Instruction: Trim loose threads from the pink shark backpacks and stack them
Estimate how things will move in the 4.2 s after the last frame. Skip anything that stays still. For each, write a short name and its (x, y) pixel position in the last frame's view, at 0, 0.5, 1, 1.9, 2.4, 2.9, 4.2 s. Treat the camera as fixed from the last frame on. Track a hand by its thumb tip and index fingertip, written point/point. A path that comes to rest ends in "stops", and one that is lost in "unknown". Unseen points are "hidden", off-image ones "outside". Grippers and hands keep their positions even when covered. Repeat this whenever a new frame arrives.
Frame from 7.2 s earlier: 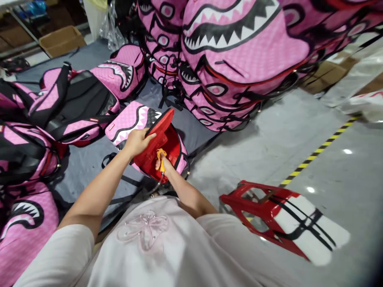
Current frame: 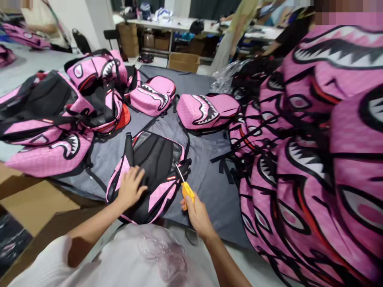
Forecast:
yellow air blow gun: (188, 191) (160, 160) (152, 150) (191, 193) (185, 205) (163, 220) (184, 218)
pink shark backpack: (148, 177) (147, 175) (140, 174) (144, 173) (146, 174) (148, 172) (155, 165)
left hand: (146, 186)/(142, 171) (118, 176)/(124, 177) (128, 179)/(124, 171) (143, 187)/(146, 186) (142, 188)/(140, 178) (119, 177)/(123, 180) (123, 174)/(138, 174)
right hand: (185, 195)/(182, 194) (158, 165)/(163, 168) (148, 158)/(152, 161) (190, 191)/(194, 202) (183, 210)/(191, 208) (164, 226)/(171, 216) (185, 228)/(187, 220)

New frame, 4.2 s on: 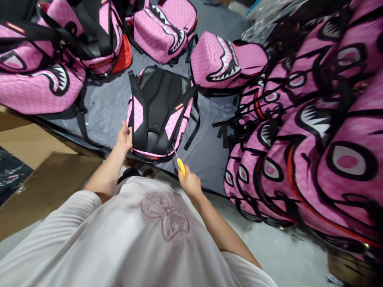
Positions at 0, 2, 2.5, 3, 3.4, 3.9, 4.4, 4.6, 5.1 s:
yellow air blow gun: (181, 166) (185, 173) (183, 168) (180, 162) (179, 158) (164, 140) (170, 141) (186, 155) (187, 157)
pink shark backpack: (160, 113) (163, 117) (175, 114) (162, 105) (160, 104) (163, 103) (168, 103) (165, 103) (164, 102)
left hand: (124, 118)/(141, 122) (152, 94)/(151, 94) (193, 122)/(184, 122) (165, 84)/(162, 92) (159, 80)/(157, 88) (166, 79)/(163, 86) (168, 81)/(166, 88) (167, 82)/(164, 89) (169, 98)/(168, 102)
right hand: (180, 173)/(183, 168) (182, 177)/(180, 175) (167, 123)/(165, 131) unknown

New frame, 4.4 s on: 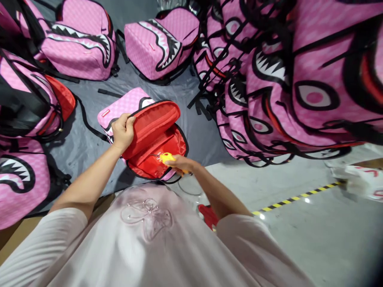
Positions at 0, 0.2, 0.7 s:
yellow air blow gun: (168, 159) (189, 162) (192, 166)
left hand: (132, 117)/(133, 121) (131, 119)/(132, 123) (145, 134)/(145, 135)
right hand: (164, 163)/(172, 166) (188, 169)/(193, 169) (189, 170)/(194, 173)

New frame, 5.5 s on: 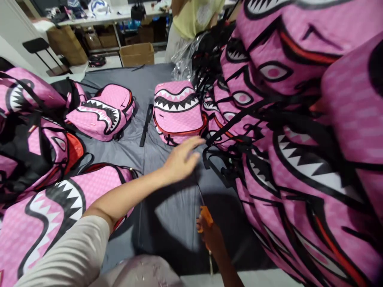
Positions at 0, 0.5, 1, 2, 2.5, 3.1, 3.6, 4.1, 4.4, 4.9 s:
yellow air blow gun: (206, 216) (150, 191) (145, 210) outside (172, 285) (171, 217) (126, 234) outside outside outside
pink shark backpack: (60, 219) (84, 209) (97, 204) (125, 208) (126, 240) (119, 245) (127, 234) (127, 232) (127, 236) (134, 225)
right hand: (198, 213)/(196, 221) (142, 196)/(144, 192) (137, 216)/(140, 218) outside outside/(171, 281) (164, 236)/(169, 227) (122, 243)/(134, 230) unknown

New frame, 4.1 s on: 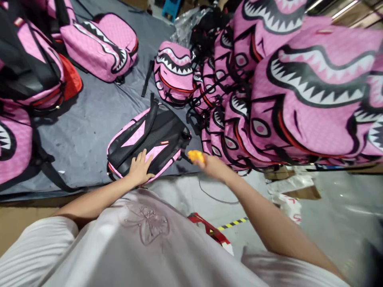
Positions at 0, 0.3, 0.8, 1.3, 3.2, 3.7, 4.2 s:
yellow air blow gun: (192, 150) (213, 161) (187, 172) (162, 185) (160, 195) (168, 182) (163, 191)
pink shark backpack: (148, 143) (151, 144) (155, 138) (159, 138) (164, 135) (179, 119) (128, 127)
left hand: (153, 171)/(153, 153) (147, 157)/(148, 153) (159, 161)/(159, 149) (125, 138)/(129, 143) (151, 166)/(161, 157) (160, 140)/(161, 135) (138, 188)/(141, 174)

